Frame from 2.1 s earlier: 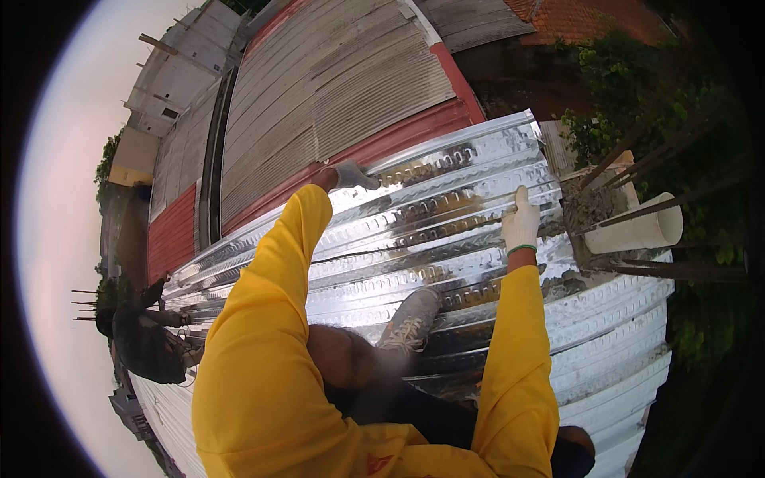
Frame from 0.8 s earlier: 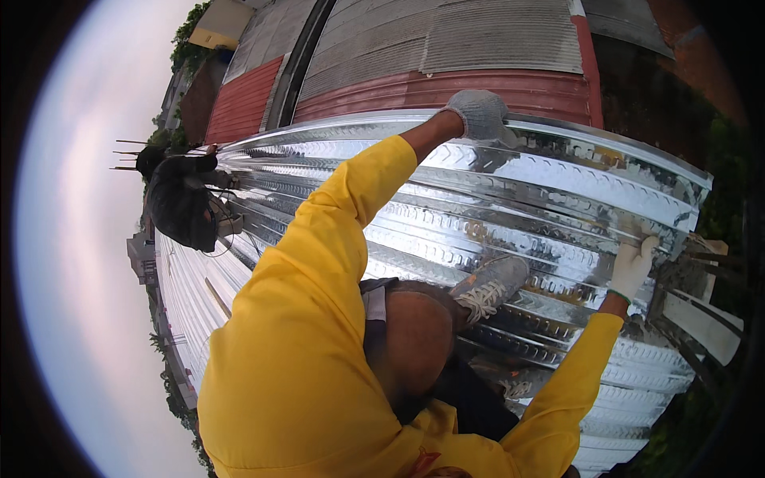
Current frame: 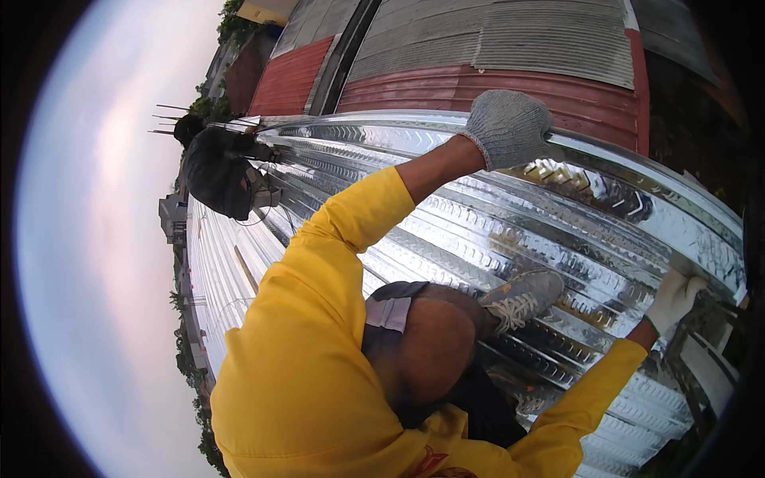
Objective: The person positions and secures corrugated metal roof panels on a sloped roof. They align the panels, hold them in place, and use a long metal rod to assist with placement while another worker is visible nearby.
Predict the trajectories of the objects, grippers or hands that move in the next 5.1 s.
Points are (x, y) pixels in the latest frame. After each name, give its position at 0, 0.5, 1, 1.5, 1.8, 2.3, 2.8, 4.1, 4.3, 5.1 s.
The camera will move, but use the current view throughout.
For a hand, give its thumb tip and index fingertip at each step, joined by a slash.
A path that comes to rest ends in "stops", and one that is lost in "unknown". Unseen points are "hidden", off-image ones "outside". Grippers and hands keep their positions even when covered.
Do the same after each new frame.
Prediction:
long shiny corrugated metal panel: (454, 185) (488, 182) (461, 199) (472, 181) (578, 187) (616, 228) (338, 402) hidden hidden hidden
left hand: (555, 155)/(533, 134) (566, 158)/(551, 145) (541, 175)/(529, 156) (570, 172)/(557, 157) (530, 141)/(525, 130) (482, 149)/(473, 128) (254, 244)/(261, 219) unknown
right hand: (700, 280)/(700, 259) (682, 280)/(680, 274) (691, 298)/(694, 282) (686, 305)/(677, 294) (699, 307)/(707, 290) (707, 366)/(721, 333) unknown

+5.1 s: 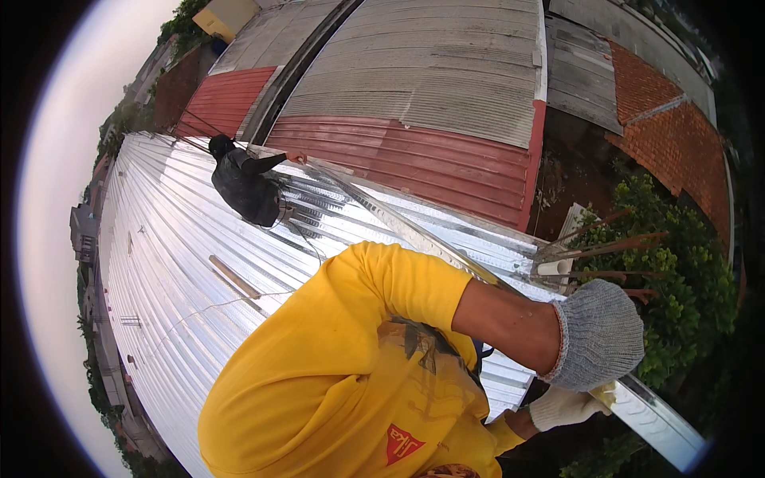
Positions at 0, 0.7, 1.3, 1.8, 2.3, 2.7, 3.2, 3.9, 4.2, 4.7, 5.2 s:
long shiny corrugated metal panel: (460, 263) (450, 252) (431, 225) (408, 209) (423, 250) (422, 245) (417, 259) (413, 237) (419, 242) (449, 242) (463, 265)
left hand: (592, 366)/(596, 352) (555, 337)/(559, 324) (416, 217)/(425, 216) (436, 237)/(444, 234) (488, 313)/(491, 302) (487, 309)/(488, 299) (475, 303)/(472, 295) (401, 244)/(415, 226) (393, 237)/(414, 236) (409, 234)/(426, 239) (419, 237)/(434, 246)
right hand: (611, 404)/(615, 374) (628, 417)/(635, 402) (643, 401)/(639, 390) (648, 383)/(646, 366) (643, 404)/(646, 380) (651, 416)/(657, 388) (617, 467)/(640, 438) (611, 404)/(610, 405) (624, 409)/(603, 417) (631, 428)/(644, 407) (606, 445)/(624, 408)

